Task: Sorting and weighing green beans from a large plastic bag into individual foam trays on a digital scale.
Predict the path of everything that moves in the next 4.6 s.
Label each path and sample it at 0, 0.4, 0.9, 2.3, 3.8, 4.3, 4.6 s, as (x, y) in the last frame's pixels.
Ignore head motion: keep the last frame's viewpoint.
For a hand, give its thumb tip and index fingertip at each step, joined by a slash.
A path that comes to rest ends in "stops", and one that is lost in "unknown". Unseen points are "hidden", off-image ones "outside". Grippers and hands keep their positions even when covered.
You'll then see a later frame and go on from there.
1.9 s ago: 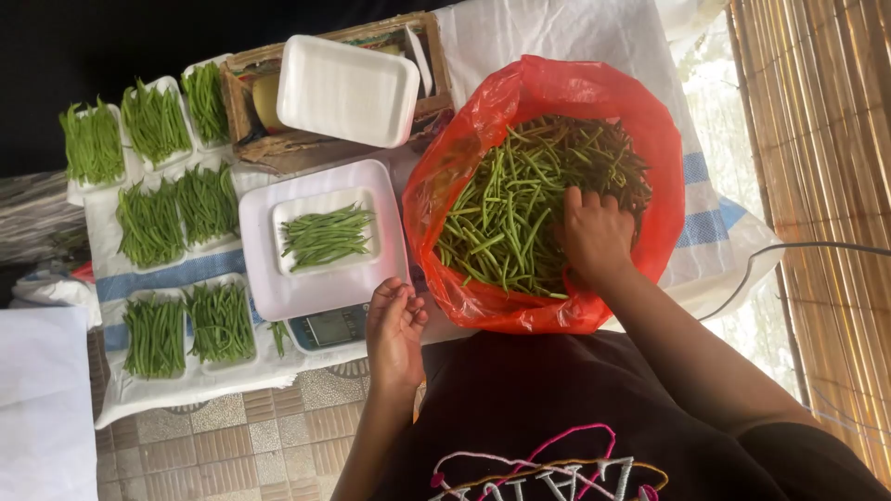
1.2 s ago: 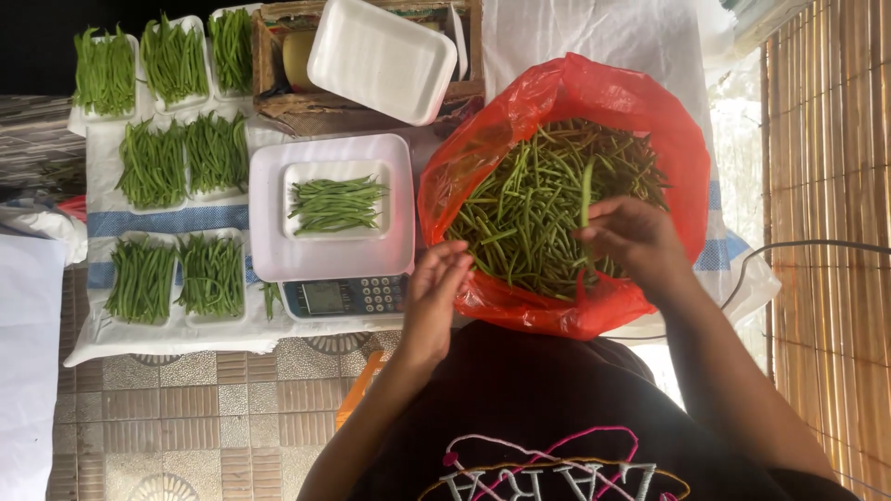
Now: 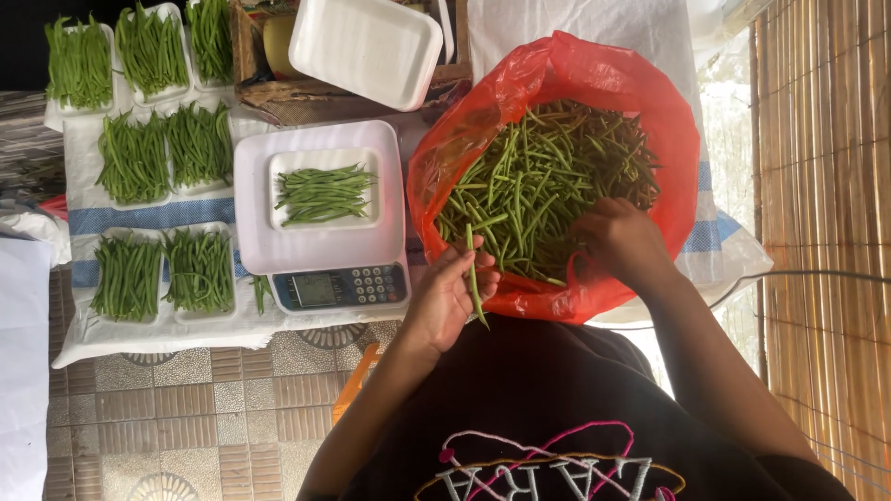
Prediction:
small bunch of green beans: (473, 276) (485, 272) (485, 272) (546, 226) (477, 256) (365, 256) (308, 270)
left hand: (471, 254)/(480, 241) (485, 240)/(505, 231) (477, 236)/(497, 217) (547, 238)/(550, 221) (465, 230)/(476, 212) (363, 249)/(377, 233) (291, 257)/(304, 234)
right hand: (586, 236)/(582, 233) (576, 228)/(580, 213) (554, 249)/(556, 240) (580, 242)/(578, 245) (517, 285)/(515, 272) (382, 250)/(380, 237) (304, 291)/(304, 295)

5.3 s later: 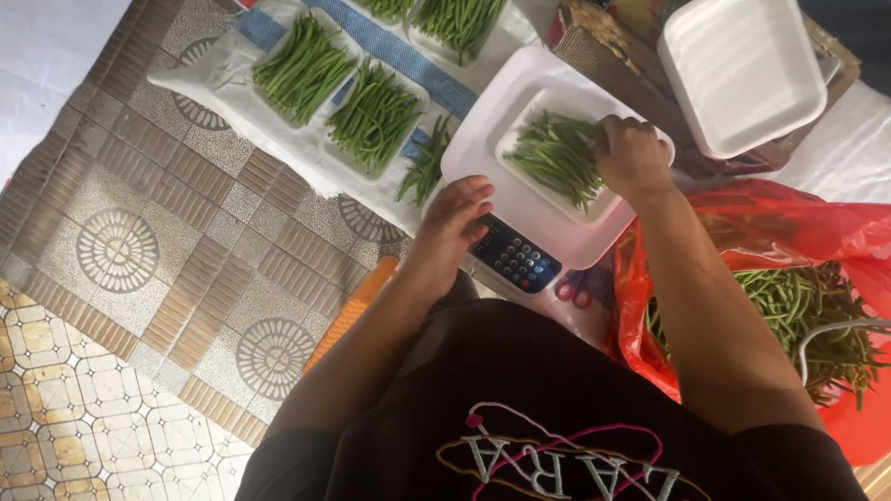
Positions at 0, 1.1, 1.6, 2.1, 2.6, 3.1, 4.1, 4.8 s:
left hand: (477, 200)/(484, 178) (548, 214)/(546, 197) (635, 258)/(637, 242) (624, 270)/(626, 256) (623, 277)/(625, 262) (619, 277)/(623, 264) (642, 286)/(646, 272) (676, 331)/(678, 314)
right hand: (599, 138)/(604, 135) outside (750, 366)/(799, 378) (771, 359)/(775, 362) (754, 351)/(770, 354) (808, 362)/(829, 364) (812, 377)/(808, 358) (806, 358)/(805, 356)

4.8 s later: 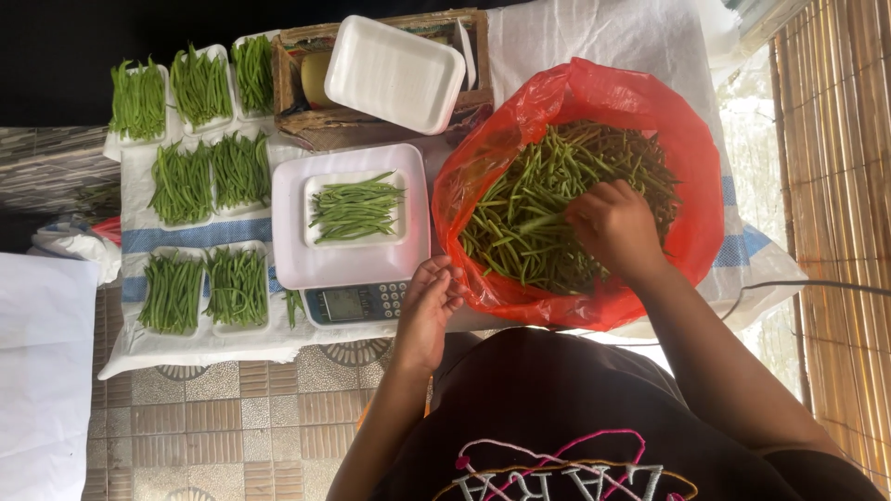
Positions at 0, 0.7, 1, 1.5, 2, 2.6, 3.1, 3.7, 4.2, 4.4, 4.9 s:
small bunch of green beans: hidden (479, 255) (485, 264) (510, 261) (483, 266) (509, 276) (484, 280) (471, 287) (510, 286) (508, 294) (468, 285)
left hand: (445, 274)/(448, 260) (478, 248)/(482, 240) (487, 251)/(484, 242) (514, 248)/(513, 240) (478, 253)/(486, 249) (503, 257)/(512, 253) (462, 261)/(471, 246) (451, 268)/(458, 258) (499, 258)/(506, 249) (500, 262)/(505, 251) (466, 264)/(474, 250)
right hand: (573, 212)/(572, 211) (577, 222)/(574, 218) (570, 222)/(571, 219) (546, 262)/(539, 251) (560, 200)/(563, 197) (557, 288)/(566, 275) (531, 316)/(542, 280) (577, 198)/(578, 194) (531, 284)/(528, 284) (512, 280)/(503, 290) (462, 282)/(455, 277)

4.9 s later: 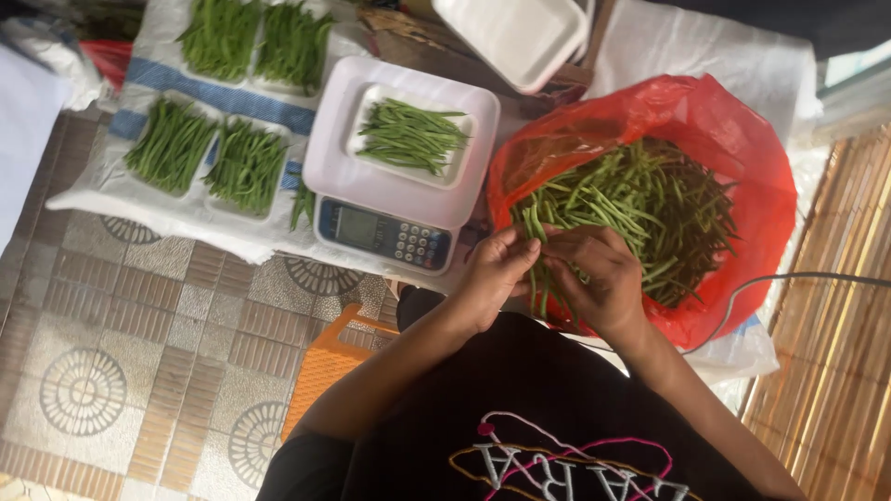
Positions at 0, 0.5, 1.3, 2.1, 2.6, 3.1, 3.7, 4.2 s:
small bunch of green beans: (540, 262) (415, 216) (395, 129) hidden hidden hidden hidden hidden
left hand: (544, 239)/(553, 229) (424, 216)/(439, 210) (316, 198)/(324, 182) (327, 164)/(326, 152) (491, 202)/(497, 189) (599, 233)/(608, 225) (564, 212)/(575, 212) (557, 211)/(565, 208)
right hand: (542, 256)/(538, 248) (438, 217)/(424, 214) (407, 133)/(412, 118) (709, 185)/(710, 170) (635, 233)/(632, 227) (642, 227)/(652, 199) (676, 236)/(680, 223) (639, 248)/(651, 240)

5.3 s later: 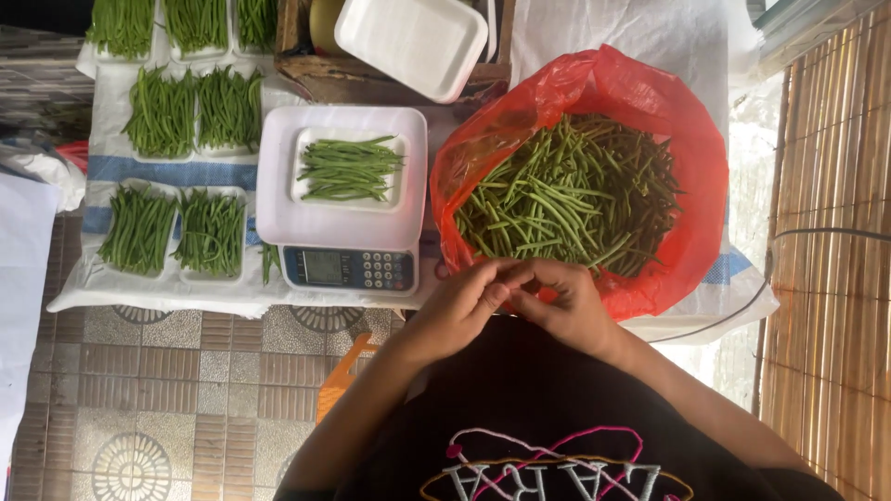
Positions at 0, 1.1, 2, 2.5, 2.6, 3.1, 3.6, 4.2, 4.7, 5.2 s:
small bunch of green beans: hidden (510, 286) (479, 283) (509, 281) (499, 282) (479, 276) (496, 253) (479, 274) (492, 250) (403, 253)
left hand: (507, 286)/(520, 263) (508, 237)/(527, 223) (464, 242)/(478, 232) (522, 258)/(531, 254) (507, 257)/(522, 250) (479, 247)/(493, 241) (498, 237)/(503, 221) (481, 247)/(488, 234) (479, 216)/(487, 204) (390, 229)/(397, 217)
right hand: (505, 294)/(503, 286) (538, 245)/(542, 257) (593, 213)/(593, 211) (535, 250)/(530, 241) (566, 215)/(555, 212) (541, 204)/(546, 205) (507, 247)/(505, 242) (574, 197)/(575, 190) (535, 261)/(529, 255) (412, 221)/(403, 207)

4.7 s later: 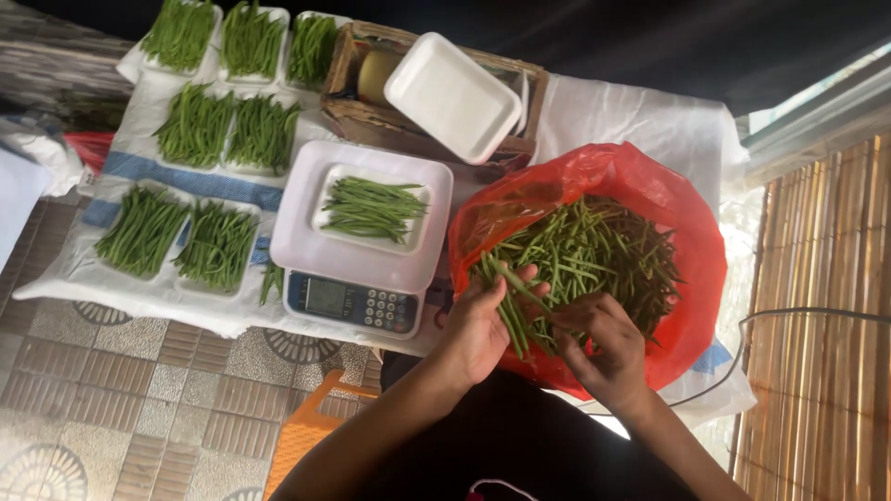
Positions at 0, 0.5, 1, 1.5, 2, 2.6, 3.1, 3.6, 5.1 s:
small bunch of green beans: (511, 309) (427, 298) (317, 265) (355, 200) (337, 193) (342, 194) hidden hidden hidden
left hand: (504, 274)/(511, 264) (419, 274)/(426, 264) (315, 261)/(323, 247) (235, 268)/(245, 254) (205, 285)/(213, 271) (203, 295)/(210, 282) (311, 268)/(313, 251) (489, 282)/(497, 270) (492, 262)/(499, 264)
right hand: (554, 326)/(551, 320) (445, 271)/(433, 255) (325, 273)/(325, 284) (361, 193)/(368, 179) (337, 210)/(354, 165) (346, 198)/(357, 160) (531, 242)/(531, 225) (596, 284)/(597, 272) (588, 291)/(586, 284)

